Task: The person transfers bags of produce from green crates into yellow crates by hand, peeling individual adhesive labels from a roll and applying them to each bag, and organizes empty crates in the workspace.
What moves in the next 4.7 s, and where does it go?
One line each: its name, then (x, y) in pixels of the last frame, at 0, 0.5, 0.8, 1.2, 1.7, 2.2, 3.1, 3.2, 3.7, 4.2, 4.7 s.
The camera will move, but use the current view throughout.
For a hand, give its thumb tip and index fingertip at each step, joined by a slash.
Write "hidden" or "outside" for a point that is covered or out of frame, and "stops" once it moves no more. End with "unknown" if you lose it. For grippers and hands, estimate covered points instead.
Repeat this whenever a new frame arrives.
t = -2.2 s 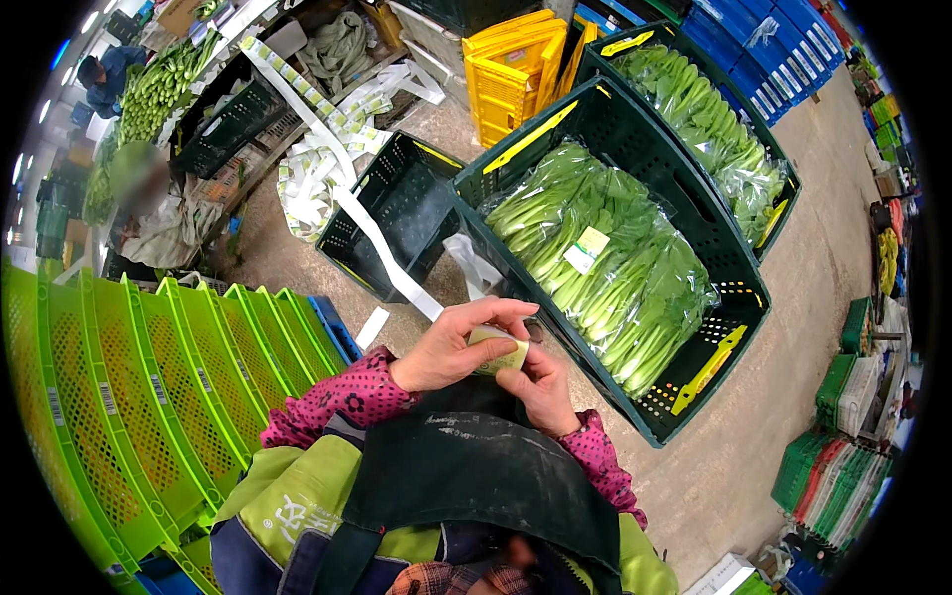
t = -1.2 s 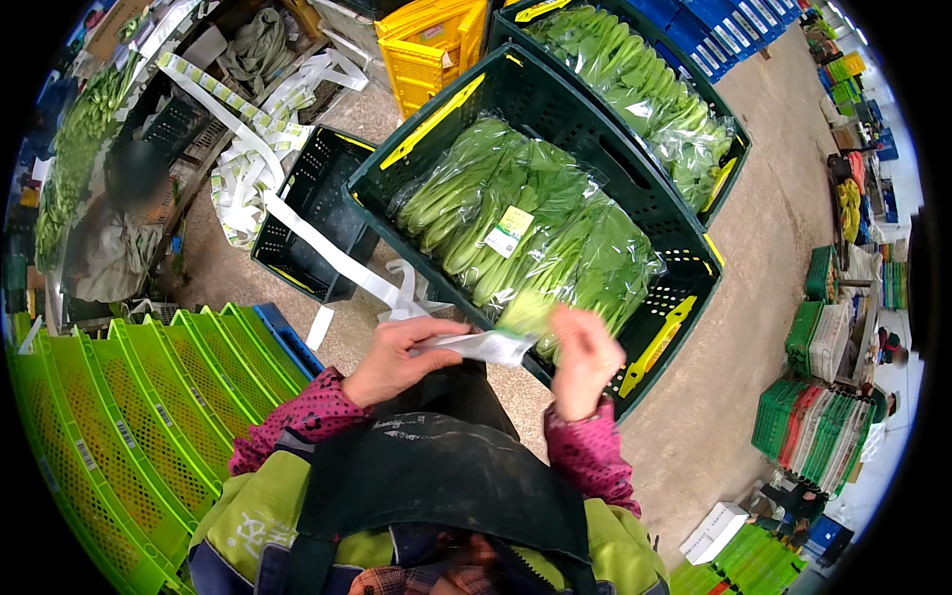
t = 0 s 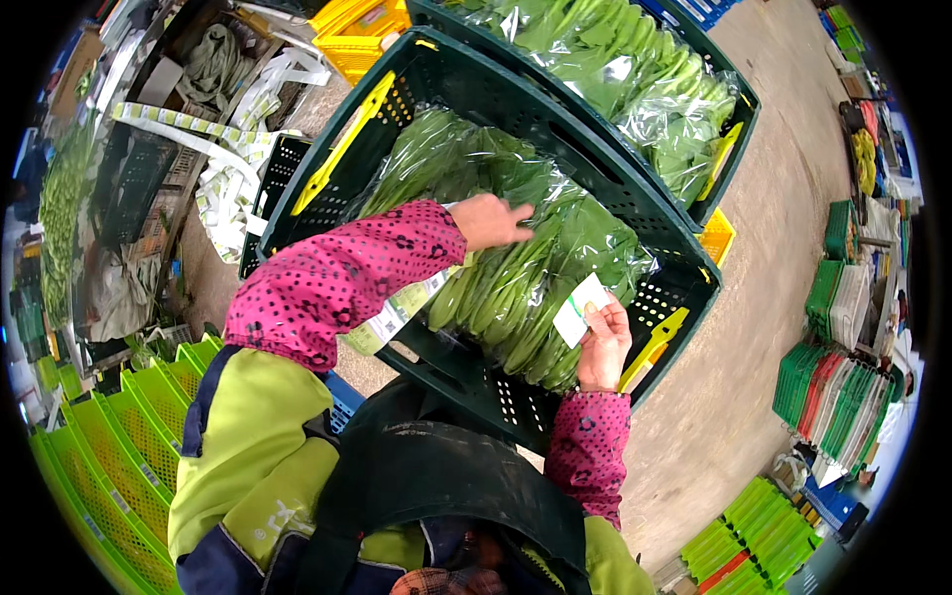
long strip of adhesive labels: (390, 315) (417, 273) (386, 258) (424, 276) (380, 269) (268, 335) (294, 348) (296, 344) (323, 328) (300, 337) (295, 359)
clear bag of leafy greens: (483, 238) (470, 228) (470, 228) (445, 207) (432, 203) stops
yellow-green and white label: (582, 309) (599, 300) (594, 292) (629, 313) (607, 318) (579, 316) stops
yellow-green and white label: hidden hidden hidden hidden hidden hidden hidden hidden (413, 350) (507, 260) (505, 259)
left hand: (501, 230)/(524, 232) (453, 169)/(449, 159) (401, 140)/(399, 132) (451, 180)/(437, 180) (385, 186)/(392, 167) (210, 326)/(205, 318) (354, 388)/(371, 380) (364, 373)/(384, 368) (370, 347)/(373, 338) (302, 372)/(301, 364) (278, 414)/(279, 407)
right hand: (593, 307)/(605, 293) (608, 300)/(617, 289) (606, 291)/(615, 279) (641, 310)/(651, 298) (620, 315)/(634, 301) (587, 322)/(626, 299) (500, 281)/(495, 279) (471, 321)/(460, 303) (460, 335)/(457, 319) (516, 262)/(546, 224) (464, 206)/(469, 208)

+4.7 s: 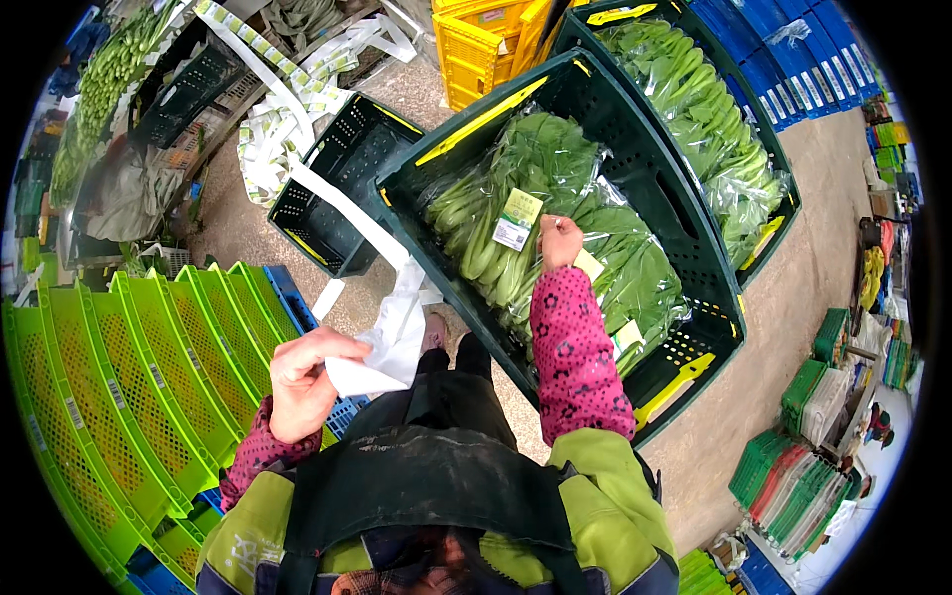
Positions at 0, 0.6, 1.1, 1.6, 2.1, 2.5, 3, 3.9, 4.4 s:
long strip of adhesive labels: (399, 305) (364, 291) (381, 263) (374, 270) (353, 273) (340, 279) (316, 292) (334, 285) (363, 280)
clear bag of leafy greens: (525, 205) (632, 289) stops
clear bag of leafy greens: hidden (514, 191) (514, 191) (514, 191) (510, 191) (516, 184) (668, 302) (677, 318) (677, 318)
yellow-green and white label: hidden hidden (458, 314) (516, 182) (513, 185) (509, 183) (646, 314) (682, 345) (682, 345)
yellow-green and white label: hidden hidden hidden hidden hidden hidden hidden (547, 233) (526, 215)
left hand: (353, 362)/(363, 353) (378, 316)/(411, 304) (441, 290)/(436, 291) (366, 324)/(366, 310) (354, 352)/(363, 341) (339, 352)/(339, 350) (346, 324)/(363, 317) (394, 323)/(390, 322) (360, 345)/(360, 335)
right hand: (543, 217)/(545, 220) (670, 351)/(691, 345) (488, 313)/(494, 290) (530, 177)/(541, 174) (572, 177)/(601, 183) (563, 175)/(569, 186) (748, 340)/(745, 347) (583, 221)/(582, 214) (524, 223)/(547, 186)

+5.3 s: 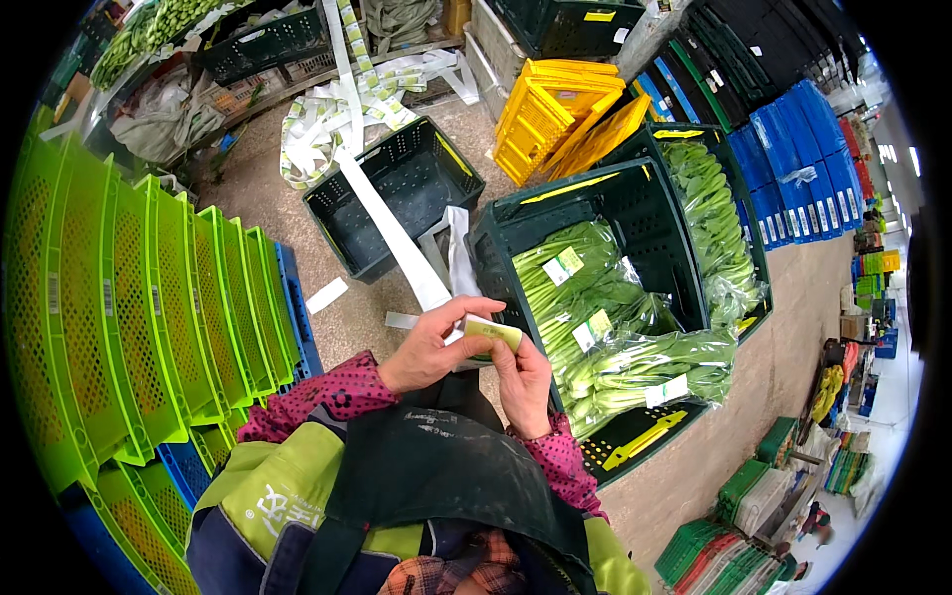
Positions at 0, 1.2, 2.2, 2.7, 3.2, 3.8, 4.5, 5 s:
long strip of adhesive labels: (434, 297) (388, 227) (368, 85) stops
clear bag of leafy greens: (655, 323) (655, 323) (655, 323) (608, 368) (619, 379) (637, 383) (678, 311) (608, 192)
clear bag of leafy greens: (652, 375) (652, 375) (637, 328) (589, 272) (608, 353) (609, 355) (622, 321) (498, 215)
yellow-green and white label: (666, 391) (666, 391) (626, 348) (555, 288) (613, 369) (610, 372) (603, 384) (530, 289)
left hand: (485, 344)/(499, 311) (479, 263)/(475, 239) (607, 315)/(605, 308) (593, 273)/(597, 284) (611, 341)/(607, 329) (617, 346)/(614, 337) (630, 334)/(638, 303) (500, 202)/(514, 210)
right hand: (491, 346)/(488, 335) (679, 405)/(671, 416) (669, 349)/(667, 345) (606, 385)/(610, 406) (591, 387)/(589, 390) (617, 381)/(611, 378) (619, 364)/(613, 348) (639, 312)/(618, 310)

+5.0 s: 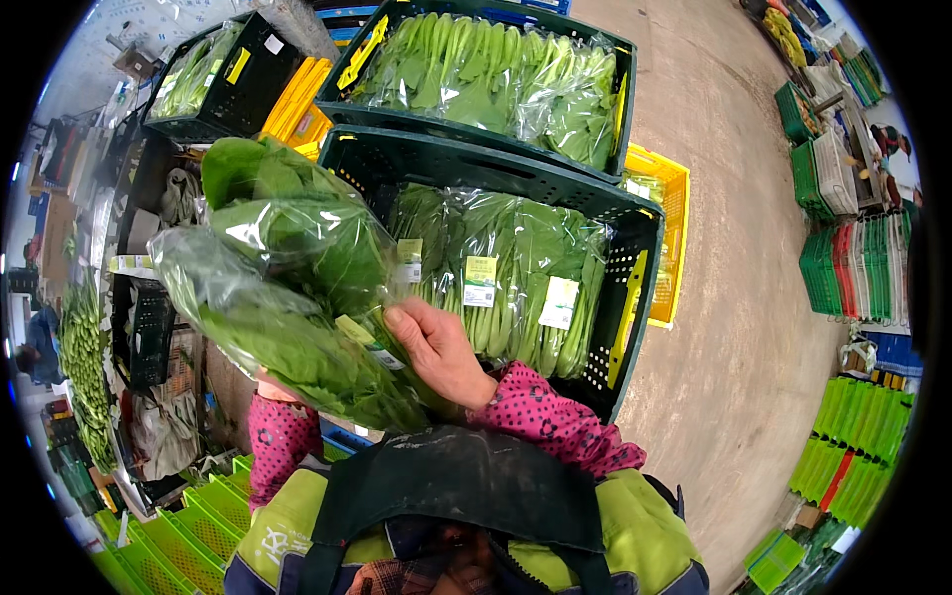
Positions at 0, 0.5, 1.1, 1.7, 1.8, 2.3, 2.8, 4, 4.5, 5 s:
clear bag of leafy greens: (305, 231) (466, 145) (815, 354) (791, 281) (778, 295) (770, 230) (753, 214) (659, 282) (649, 288) (650, 286)
clear bag of leafy greens: (290, 335) (447, 280) (712, 371) (734, 321) (737, 333) (666, 218) (624, 190) stops
yellow-green and white label: (369, 342) (461, 388) (689, 433) (694, 317) (694, 300) (686, 238) (633, 186) stops
left hand: (275, 333)/(297, 314) (387, 334)/(358, 288) (731, 397)/(739, 368) (735, 317)/(741, 296) (728, 317)/(736, 296) (677, 239)/(668, 231) (686, 215)/(648, 203) (674, 325)/(671, 327) (670, 343)/(660, 345) (675, 308)/(671, 309)
right hand: (390, 317)/(389, 322) (569, 435)/(660, 237) (868, 377)/(867, 350) (820, 303)/(826, 267) (808, 298)/(806, 278) (798, 240)/(793, 237) (776, 211)/(773, 209) (707, 286)/(709, 287) (694, 292)/(697, 290) (696, 282)/(692, 291)

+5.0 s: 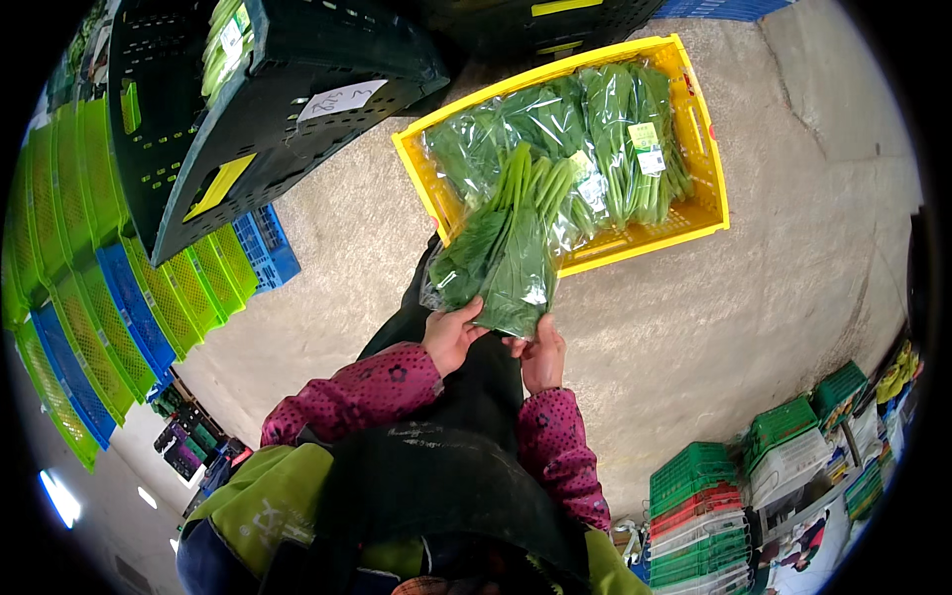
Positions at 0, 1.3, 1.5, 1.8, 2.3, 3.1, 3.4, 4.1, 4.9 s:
clear bag of leafy greens: (503, 245) (578, 163) stops
clear bag of leafy greens: hidden hidden hidden hidden hidden (273, 26) (297, 16) (154, 8) (502, 290)
clear bag of leafy greens: (635, 144) (644, 141) (646, 144) (656, 140) stops
yellow-green and white label: (233, 26) (233, 26) (233, 26) (233, 26) (233, 26) (233, 26) (258, 16) (107, 75) (496, 280)
yellow-green and white label: (647, 149) (649, 154) (650, 158) (667, 150) stops
left hand: (476, 299)/(478, 294) (527, 225)/(505, 200) (551, 248)/(533, 235) (552, 258)/(556, 245) (490, 270)/(516, 248) (243, 27)/(248, 20) (281, 21)/outside (128, 75)/(126, 81) (477, 283)/(470, 282)
right hand: (544, 319)/(529, 319) (665, 184)/(684, 188) (661, 189)/(666, 188) (688, 190)/(699, 183) (579, 243)/(564, 204) (484, 264)/(490, 248) (492, 277)/(505, 261) (392, 255)/(399, 230) (526, 324)/(535, 306)

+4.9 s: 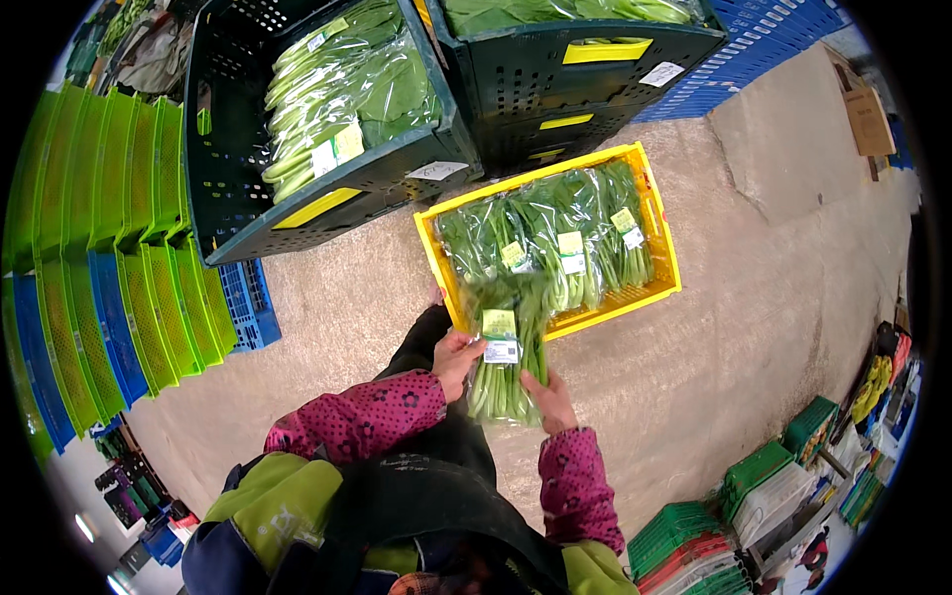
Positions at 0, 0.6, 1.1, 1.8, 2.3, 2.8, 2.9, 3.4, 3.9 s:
clear bag of leafy greens: (354, 141) (354, 141) (354, 141) (387, 167) (228, 105) (605, 185) (619, 251) (539, 249) (540, 251)
clear bag of leafy greens: (503, 345) (491, 262) stops
yellow-green and white label: (338, 149) (338, 149) (338, 149) (369, 185) (386, 219) (448, 335) (515, 356) (547, 259) (547, 259)
yellow-green and white label: (500, 336) (496, 281) stops
left hand: (481, 340)/(475, 340) (479, 275)/(496, 245) (369, 383)/(416, 372) (399, 113)/(391, 110) (108, 142)/(131, 94) (405, 137)/(441, 117) (542, 201)/(563, 198) (453, 249)/(449, 242) (250, 212)/(284, 216)
right hand: (525, 371)/(528, 361) (505, 326)/(519, 290) (527, 330)/(534, 318) (466, 236)/(472, 220) (250, 269)/(480, 123) (657, 387)/(677, 295) (533, 378)/(556, 331) (571, 323)/(594, 320) (540, 320)/(542, 285)

